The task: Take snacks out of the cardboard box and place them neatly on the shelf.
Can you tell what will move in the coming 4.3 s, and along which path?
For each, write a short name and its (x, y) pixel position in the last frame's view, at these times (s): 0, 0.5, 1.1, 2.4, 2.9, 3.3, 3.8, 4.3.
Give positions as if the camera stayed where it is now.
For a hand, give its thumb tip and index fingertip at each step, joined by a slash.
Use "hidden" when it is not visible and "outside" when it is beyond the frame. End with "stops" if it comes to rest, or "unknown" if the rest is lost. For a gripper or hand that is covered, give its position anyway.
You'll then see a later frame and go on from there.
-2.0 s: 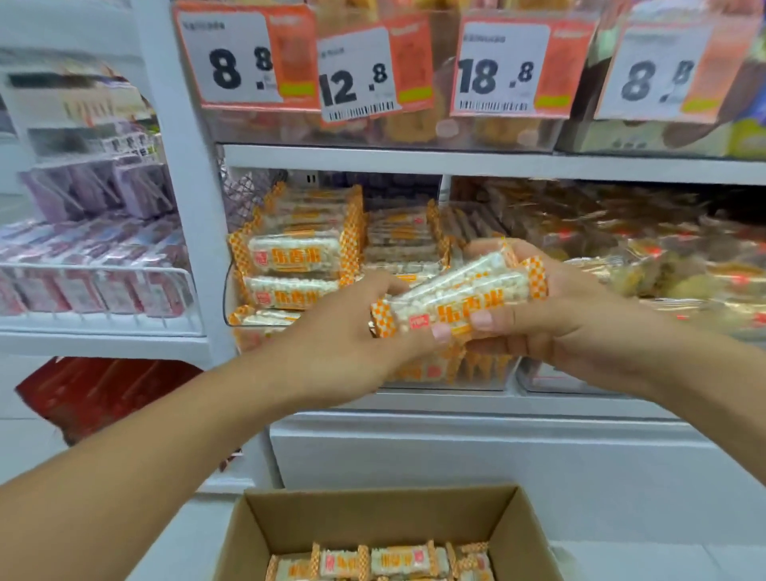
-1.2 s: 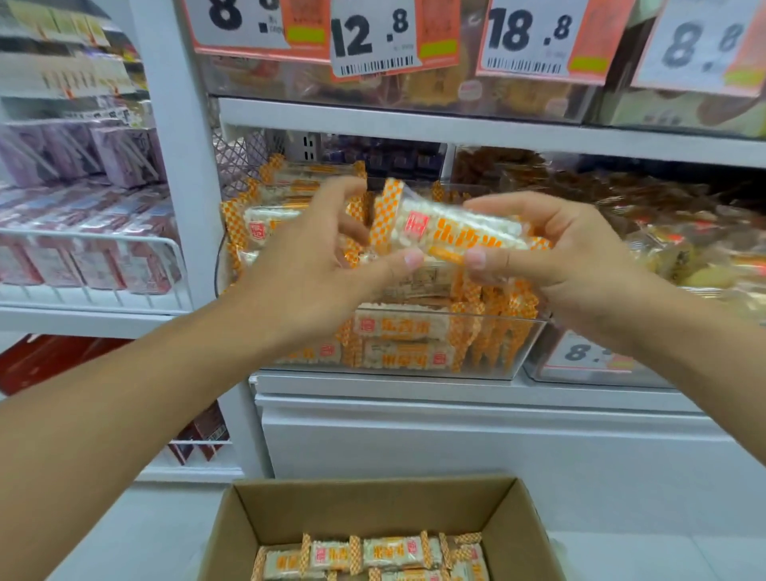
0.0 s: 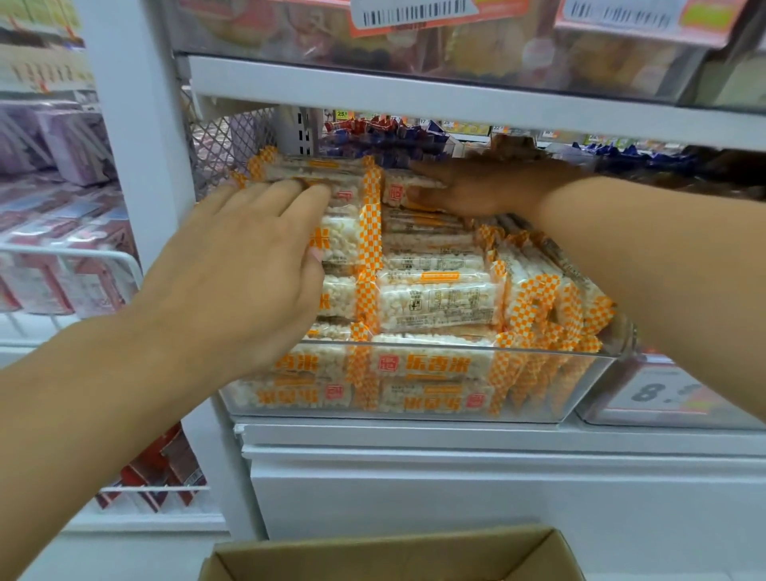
bunch of orange-and-white rice bars: (410, 188) (416, 187) (433, 196) stops
left hand: (314, 248)/(316, 201) (333, 243)/(333, 182) (432, 407)/(411, 381) outside outside outside outside (520, 509)/(534, 558)
right hand: (398, 188)/(408, 159) (417, 199)/(425, 153) (536, 372)/(524, 398) outside outside outside outside outside/(486, 563)

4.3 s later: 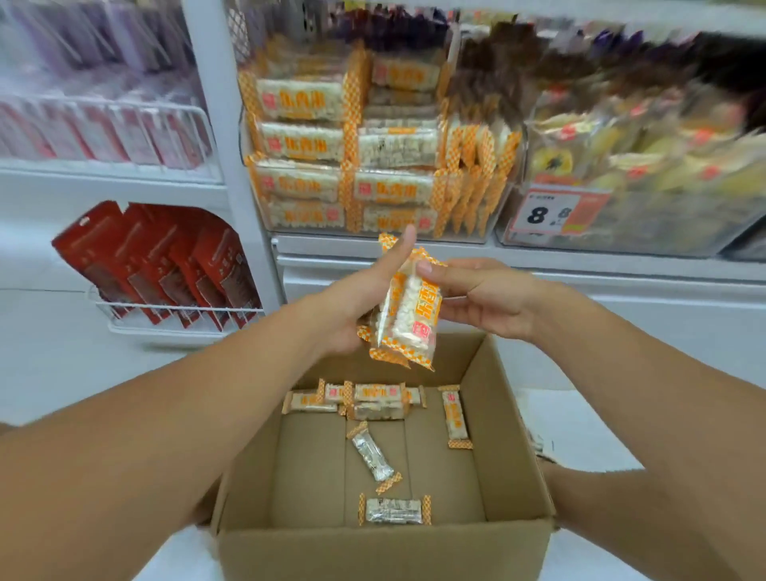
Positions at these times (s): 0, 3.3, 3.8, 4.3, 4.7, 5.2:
bunch of orange-and-white rice bars: (405, 305) (409, 206) (437, 161) (470, 96) (421, 75) (409, 85)
right hand: (422, 267)/(410, 273) (422, 140)/(400, 142) (456, 160)/(447, 122) (477, 84)/(475, 60) (414, 57)/(435, 43) (404, 67)/(405, 39)

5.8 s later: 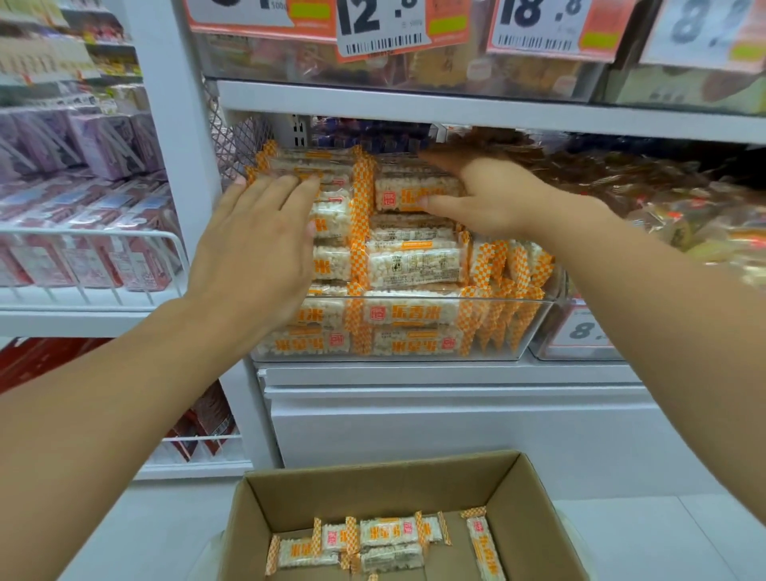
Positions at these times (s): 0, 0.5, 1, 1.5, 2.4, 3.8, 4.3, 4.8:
bunch of orange-and-white rice bars: hidden hidden hidden hidden outside outside (431, 425) (460, 267)
left hand: (304, 225)/(307, 181) (301, 218)/(303, 193) (295, 217)/(300, 175) (368, 387)/(359, 364) outside (415, 580)/outside (536, 464)/(491, 424) (400, 184)/(416, 210)
right hand: (419, 198)/(421, 146) (348, 220)/(360, 225) (348, 210)/(374, 211) (384, 440)/(398, 441) outside outside (472, 454)/(421, 312) (471, 297)/(459, 228)

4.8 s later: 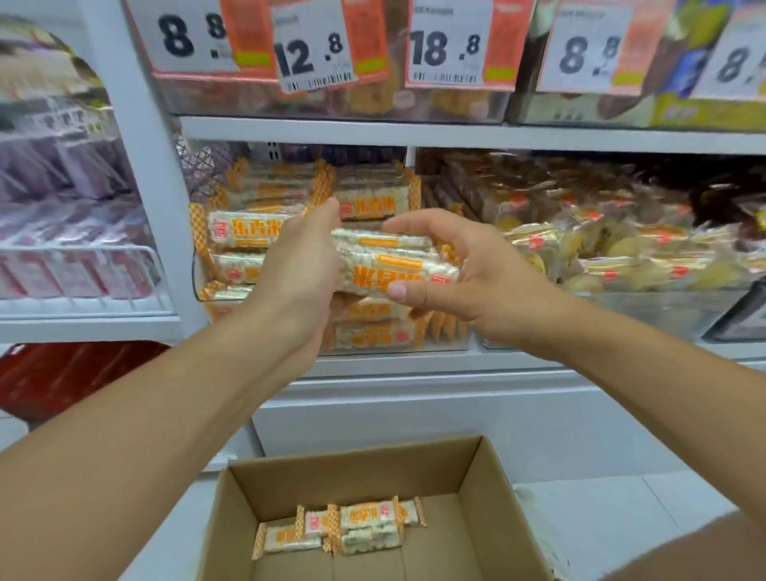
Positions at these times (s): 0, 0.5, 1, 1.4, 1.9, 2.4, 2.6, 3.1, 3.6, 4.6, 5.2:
bunch of orange-and-white rice bars: (389, 266) (384, 209) (367, 216) (365, 211) (368, 217) stops
bunch of orange-and-white rice bars: (361, 523) (361, 523) (361, 523) (361, 523) (361, 523) (353, 523) (349, 522) (376, 557) (377, 549) (337, 565) (330, 574)
left hand: (332, 199)/(352, 219) (269, 235)/(260, 200) (277, 231)/(271, 198) (282, 228)/(280, 187) (289, 221)/(283, 183) (290, 539)/(285, 508) (289, 557)/(295, 505) outside/(324, 577) (373, 526)/(375, 555) (347, 538)/(328, 550) (332, 565)/(341, 560)
right hand: (390, 290)/(384, 233) (384, 218)/(394, 176) (375, 200)/(371, 177) (365, 193)/(368, 168) (387, 215)/(389, 178) (390, 554)/(383, 509) (380, 564)/(379, 493) (392, 577)/(393, 559) (367, 571)/(376, 553) outside outside

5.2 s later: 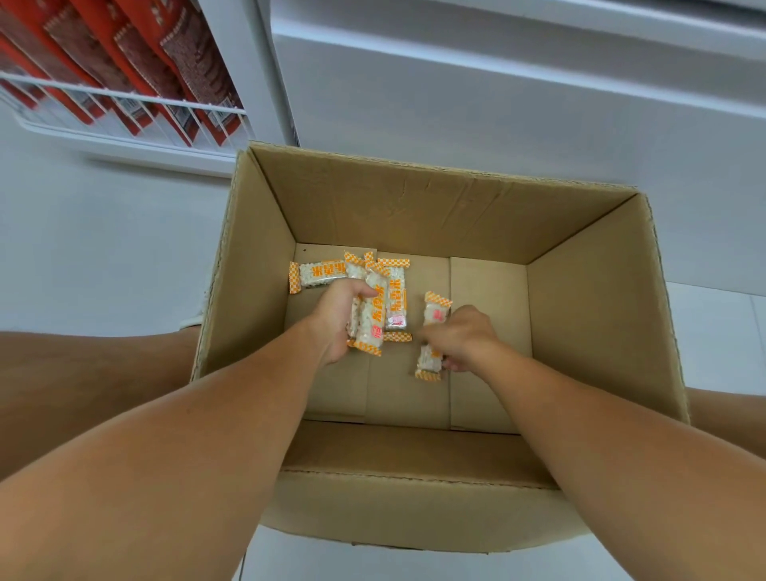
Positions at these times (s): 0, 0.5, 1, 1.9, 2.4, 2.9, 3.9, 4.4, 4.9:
bunch of orange-and-white rice bars: (371, 307) (350, 303) (364, 308) hidden hidden hidden hidden hidden hidden
left hand: (378, 300)/(387, 298) (381, 288)/(359, 284) (391, 275)/(376, 290) unknown
right hand: (415, 339)/(434, 338) (388, 293)/(409, 300) (386, 306)/(387, 298) unknown

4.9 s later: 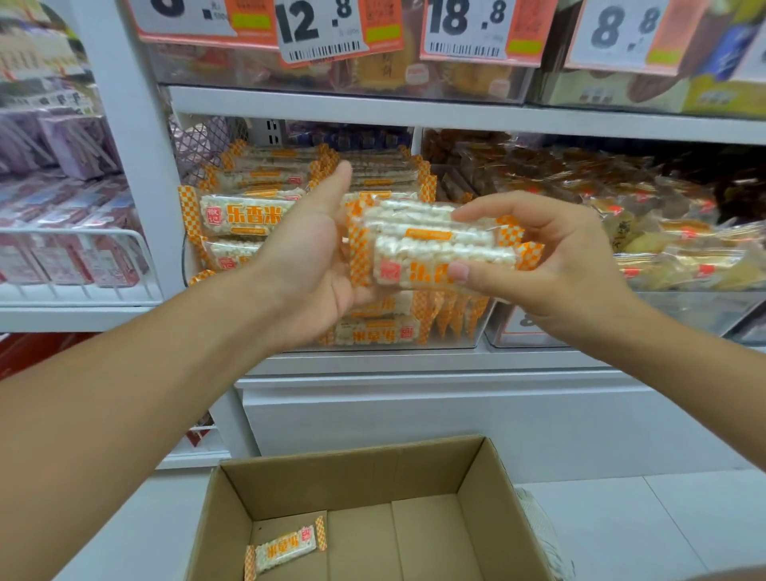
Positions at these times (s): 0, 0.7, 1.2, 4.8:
bunch of orange-and-white rice bars: (433, 246) (477, 173) (450, 158) (450, 168)
left hand: (353, 171)/(405, 216) (385, 214)/(374, 181) (384, 209)/(378, 175) (369, 204)/(345, 174)
right hand: (450, 262)/(457, 217) (461, 177)/(496, 157) (437, 177)/(459, 166) (435, 182)/(422, 162)

